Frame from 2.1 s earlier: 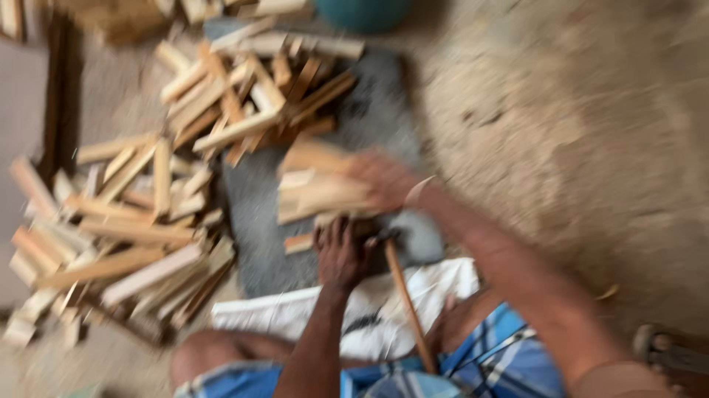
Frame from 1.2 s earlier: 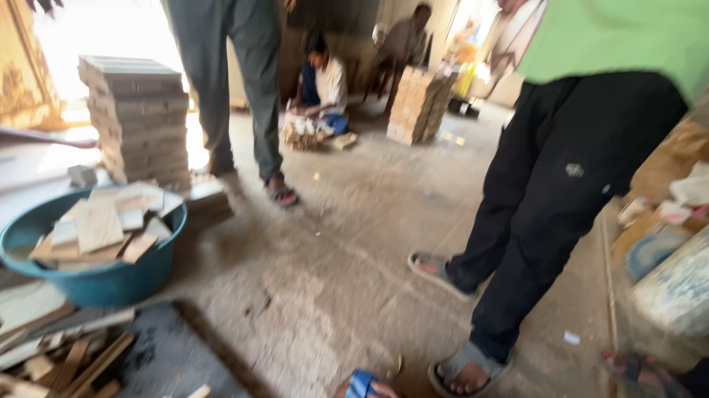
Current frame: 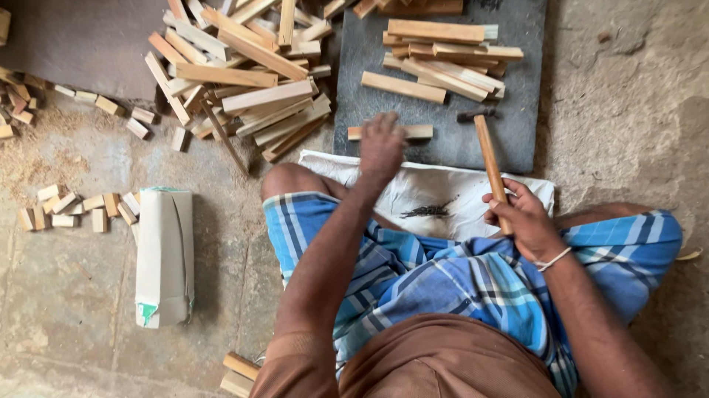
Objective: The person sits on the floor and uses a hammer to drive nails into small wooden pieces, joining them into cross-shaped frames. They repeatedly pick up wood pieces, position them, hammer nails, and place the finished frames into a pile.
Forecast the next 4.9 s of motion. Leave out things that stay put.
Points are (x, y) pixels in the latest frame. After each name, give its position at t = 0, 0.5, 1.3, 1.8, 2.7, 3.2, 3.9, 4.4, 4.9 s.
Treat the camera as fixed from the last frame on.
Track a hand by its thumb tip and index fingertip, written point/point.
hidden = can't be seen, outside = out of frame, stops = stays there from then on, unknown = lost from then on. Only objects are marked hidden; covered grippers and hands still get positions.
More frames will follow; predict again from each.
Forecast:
wooden-handled hammer: (490, 166) (473, 161) (455, 166) (459, 163) (455, 160) (466, 166) (455, 169) (451, 172) (459, 175)
pale wooden slat with orange edge: (390, 132) (390, 132) (390, 132) (378, 135) (381, 143) (406, 135) (406, 135) (406, 135) (388, 137)
left hand: (404, 145)/(402, 135) (429, 209)/(431, 206) (395, 160)/(403, 151) (407, 142)/(404, 122) (402, 146)/(413, 127) (358, 140)/(345, 124) (420, 213)/(429, 206) (420, 211)/(428, 204) (397, 136)/(396, 136)
right hand: (494, 202)/(496, 182) (474, 203)/(465, 200) (460, 195)/(450, 192) (464, 200)/(467, 205) (466, 208)/(473, 206) (461, 193)/(464, 205) (451, 200)/(454, 207) (453, 206)/(455, 213) (457, 204)/(459, 214)

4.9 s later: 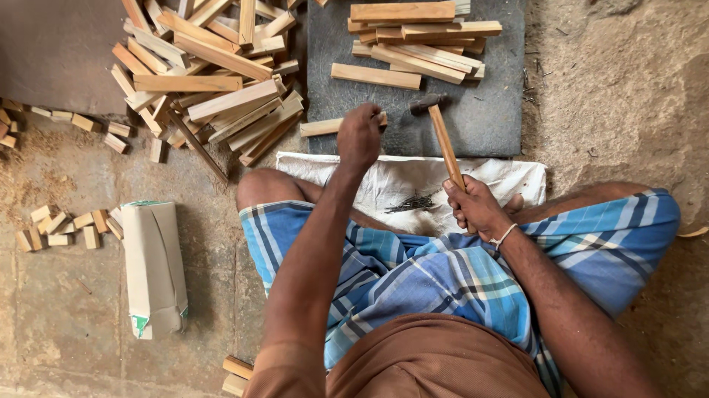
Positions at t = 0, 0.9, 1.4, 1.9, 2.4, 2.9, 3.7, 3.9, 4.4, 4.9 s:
wooden-handled hammer: (448, 153) (460, 135) (446, 153) (474, 192) (474, 192) (474, 192) (462, 157) (452, 147) (434, 146) (449, 149)
pale wooden slat with orange edge: (342, 124) (337, 127) (335, 129) (320, 62) (319, 62) (221, 53) stops
pale tan wooden slat: (376, 76) (376, 76) (376, 76) (376, 76) (376, 76) (384, 80) (371, 119) (349, 124) stops
left hand: (380, 115)/(379, 115) (391, 129)/(382, 108) (378, 127)/(386, 106) (287, 84)/(287, 62) (316, 87)/(312, 85) (366, 88)/(357, 60) (358, 126)/(359, 115) (410, 172)/(421, 166) (421, 190)/(422, 184) (411, 187)/(411, 181)
right hand: (447, 183)/(450, 194) (469, 187)/(482, 169) (458, 198)/(468, 193) outside/(560, 374) (548, 342)/(514, 331) outside/(553, 386) (459, 178)/(458, 167) (450, 182)/(448, 174) (440, 183)/(436, 168) (443, 180)/(444, 173)

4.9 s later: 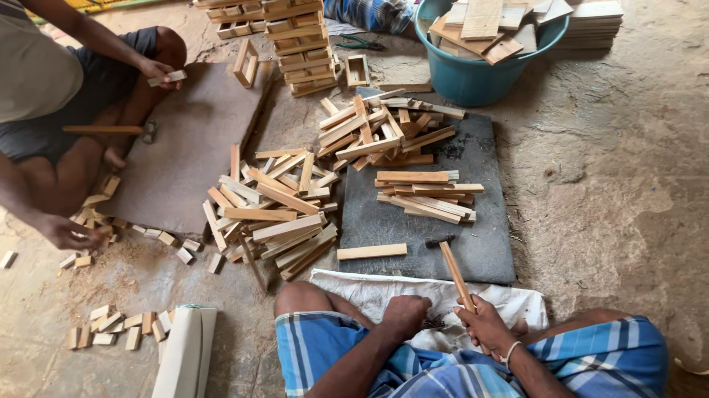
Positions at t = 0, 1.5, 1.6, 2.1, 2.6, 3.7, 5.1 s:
wooden-handled hammer: (458, 280) (473, 300) (473, 300) (473, 300) (469, 279) (465, 274) (448, 278)
left hand: (426, 314)/(426, 309) (439, 320)/(445, 314) (438, 317)/(449, 302) (390, 261)/(389, 253) (405, 254)/(402, 238) (408, 261)/(412, 245) (433, 317)/(441, 307)
right hand: (455, 309)/(455, 303) (477, 281)/(483, 248) (485, 268)/(508, 234) (475, 301)/(485, 281) (468, 301)/(469, 309) (475, 309)/(483, 311) (452, 303)/(451, 310)

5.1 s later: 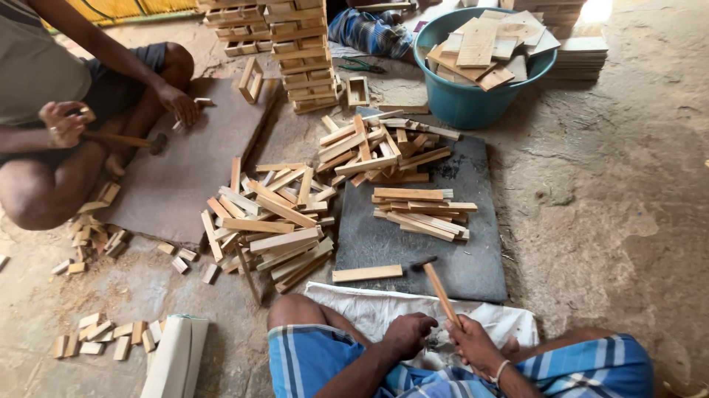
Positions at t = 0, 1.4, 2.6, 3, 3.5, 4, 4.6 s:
wooden-handled hammer: (441, 295) (434, 291) (440, 292) (440, 292) (440, 292) (446, 305) (429, 278)
pale tan wooden slat: (368, 273) (366, 281) (289, 229) stops
yellowish wooden slat: hidden hidden (419, 254) (419, 250) (366, 273) (362, 273) (359, 276)
left hand: (426, 335)/(434, 325) (401, 279)/(397, 263) (432, 365)/(439, 359) (437, 364)/(442, 364) (437, 351)/(442, 340) (391, 269)/(391, 258) (392, 270)/(391, 266)
right hand: (444, 321)/(444, 328) (453, 330)/(463, 315) (461, 263)/(453, 257) (455, 259)/(453, 247) (406, 287)/(410, 264) (466, 349)/(460, 343) (455, 336)/(464, 328)

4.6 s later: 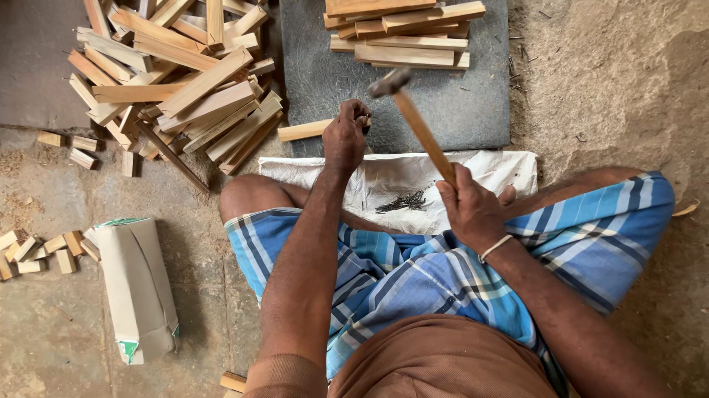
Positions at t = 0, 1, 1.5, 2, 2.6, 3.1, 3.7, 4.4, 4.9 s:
wooden-handled hammer: (424, 137) (478, 166) (508, 165) (494, 157) (461, 157) (433, 139) (438, 142) (427, 145) (438, 139)
yellowish wooden slat: (322, 128) (309, 128) (327, 119) (346, 111) (346, 111) (346, 111) (329, 126) stops
left hand: (363, 114)/(361, 109) (354, 118)/(359, 99) (419, 148)/(430, 137) (404, 182)/(416, 174) (410, 192)/(421, 187) (398, 174)/(402, 163) (369, 115)/(364, 101) (371, 118)/(369, 108) (376, 120)/(365, 100)
right hand: (442, 185)/(452, 174) (439, 212)/(437, 185) (437, 171)/(439, 163) (453, 165)/(451, 167) (450, 175)/(452, 181) (431, 166)/(437, 175) (435, 175)/(436, 183) (445, 186)/(458, 180) (450, 189)/(455, 183)

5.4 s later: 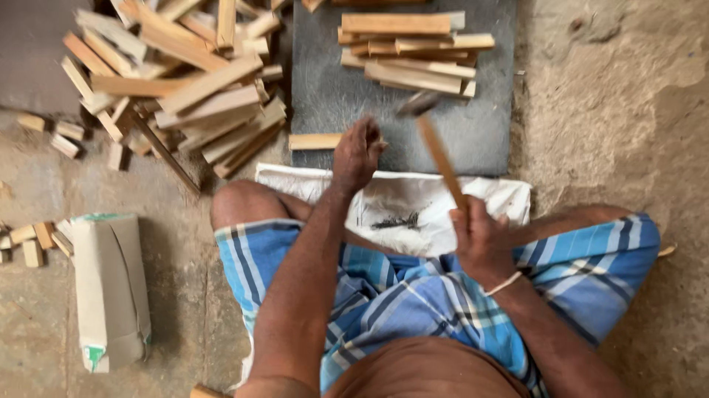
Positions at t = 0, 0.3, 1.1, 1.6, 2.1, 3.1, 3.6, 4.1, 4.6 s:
wooden-handled hammer: (440, 160) (422, 170) (460, 204) (460, 204) (460, 204) (419, 165) (428, 162) (475, 224) (475, 224)
yellowish wooden slat: (336, 142) (335, 142) (149, 59) stops
orange wooden slat: hidden hidden hidden (384, 126) (336, 140) (327, 142) (332, 139) (340, 111) (334, 128)
left hand: (381, 145)/(370, 120) (379, 148)/(369, 118) (286, 121)/(286, 107) (418, 225)/(419, 224) (398, 196)/(409, 182) (370, 134)/(366, 122) (359, 133)/(354, 106) (343, 104)/(317, 82) (379, 178)/(384, 162)
right hand: (453, 212)/(461, 204) (444, 211)/(455, 204) (470, 89)/(481, 70) (428, 143)/(430, 130) (438, 185)/(450, 161) (433, 208)/(448, 199) (440, 209)/(452, 194) (527, 320)/(505, 280) outside/(557, 380)

